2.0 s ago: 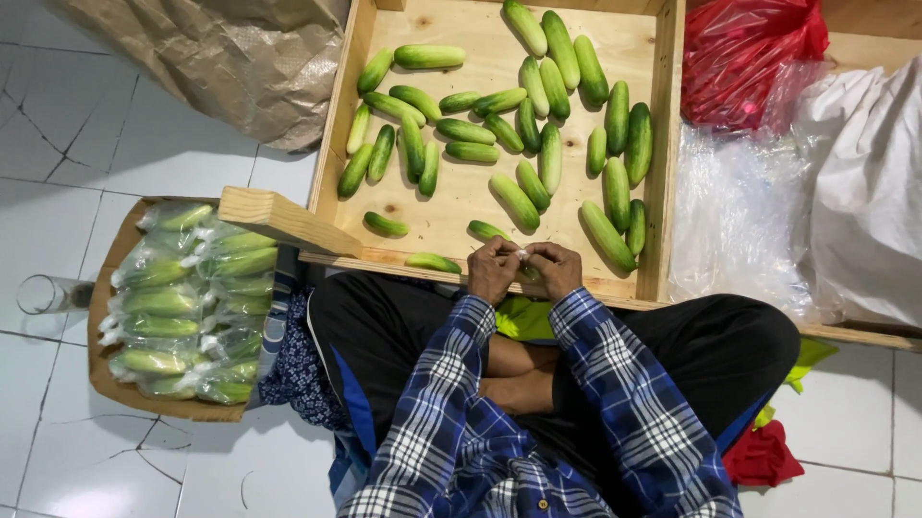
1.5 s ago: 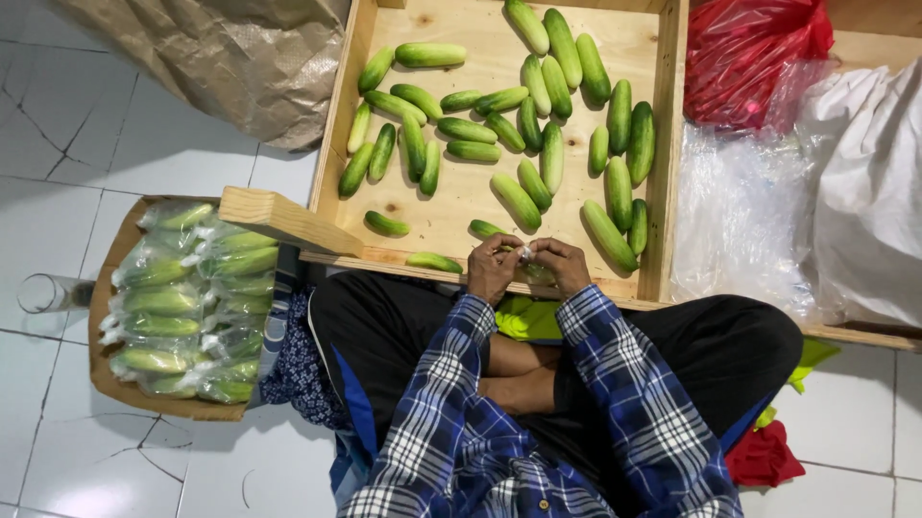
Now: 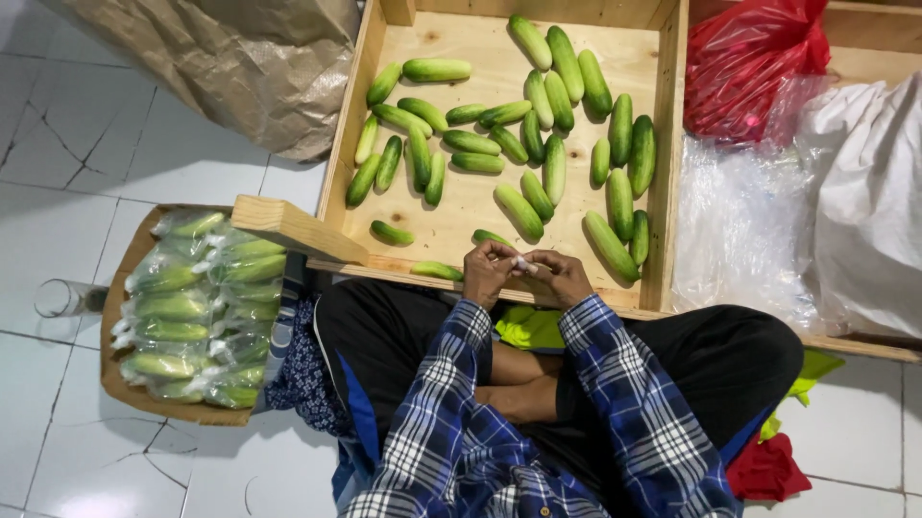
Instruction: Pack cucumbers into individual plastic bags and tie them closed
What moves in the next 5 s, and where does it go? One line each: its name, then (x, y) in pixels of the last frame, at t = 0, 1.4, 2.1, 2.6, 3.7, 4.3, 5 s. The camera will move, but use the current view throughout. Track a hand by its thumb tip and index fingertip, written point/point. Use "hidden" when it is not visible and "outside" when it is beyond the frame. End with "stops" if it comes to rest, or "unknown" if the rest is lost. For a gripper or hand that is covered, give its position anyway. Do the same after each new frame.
cucumber in a clear plastic bag: (529, 278) (531, 275) (534, 275) (533, 274) (531, 277) (529, 278) (508, 257)
left hand: (517, 259)/(513, 253) (521, 262)/(513, 258) (524, 260)/(525, 253) (531, 263)/(528, 252) (530, 265)/(525, 252) (520, 261)/(524, 255) (475, 249)/(474, 243)
right hand: (521, 272)/(520, 261) (527, 261)/(530, 259) (530, 261)/(530, 258) (527, 260)/(532, 251) (524, 262)/(529, 249) (526, 263)/(529, 247) (515, 277)/(526, 231)

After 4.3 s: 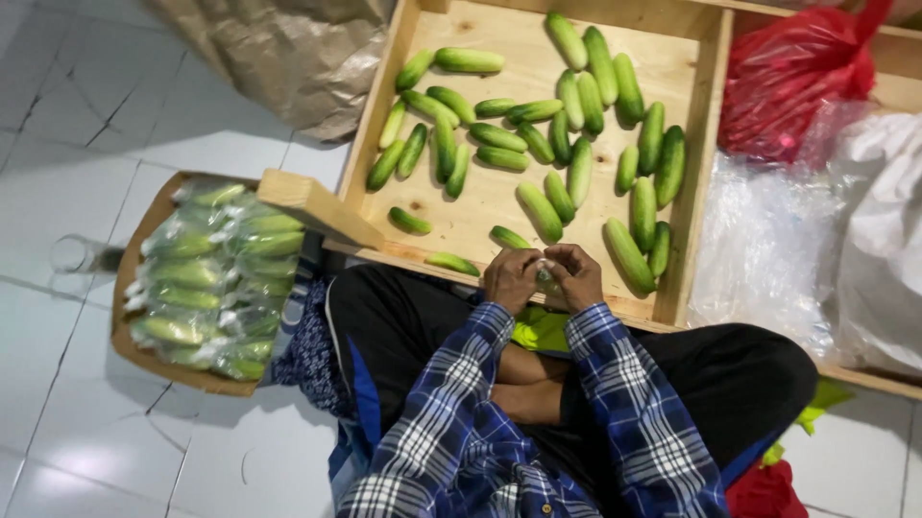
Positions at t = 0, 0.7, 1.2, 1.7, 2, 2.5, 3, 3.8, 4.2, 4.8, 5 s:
cucumber in a clear plastic bag: (547, 279) (522, 261) (354, 312) (252, 286) (252, 291) (247, 297) (244, 301) (241, 297) (239, 299) (251, 317) (251, 317)
left hand: (540, 261)/(544, 256) (500, 246)/(500, 239) (308, 284)/(306, 278) (221, 275)/(221, 272) (234, 276)/(234, 273) (229, 280)/(223, 274) (227, 284)/(214, 280) (230, 291)/(216, 283) (221, 301)/(209, 290) (303, 285)/(302, 276) (363, 271)/(367, 264)
right hand: (545, 264)/(550, 248) (533, 277)/(550, 232) (407, 309)/(406, 271) (288, 309)/(267, 290) (265, 332)/(256, 305) (256, 344)/(257, 301) (253, 344)/(256, 303) (257, 345)/(257, 303) (267, 337)/(265, 302) (346, 357)/(323, 346) (387, 348)/(363, 335)

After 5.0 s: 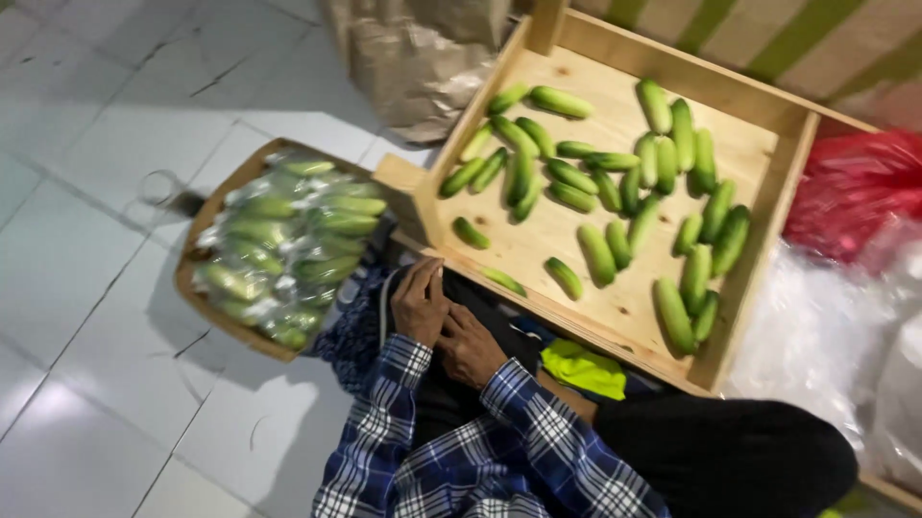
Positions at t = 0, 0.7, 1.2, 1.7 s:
left hand: (437, 269)/(442, 262) (567, 286)/(573, 281) (589, 278)/(603, 268) (587, 285)/(614, 263)
right hand: (434, 347)/(415, 329) (598, 308)/(605, 299) (619, 281)/(634, 272) (622, 267)/(627, 262)

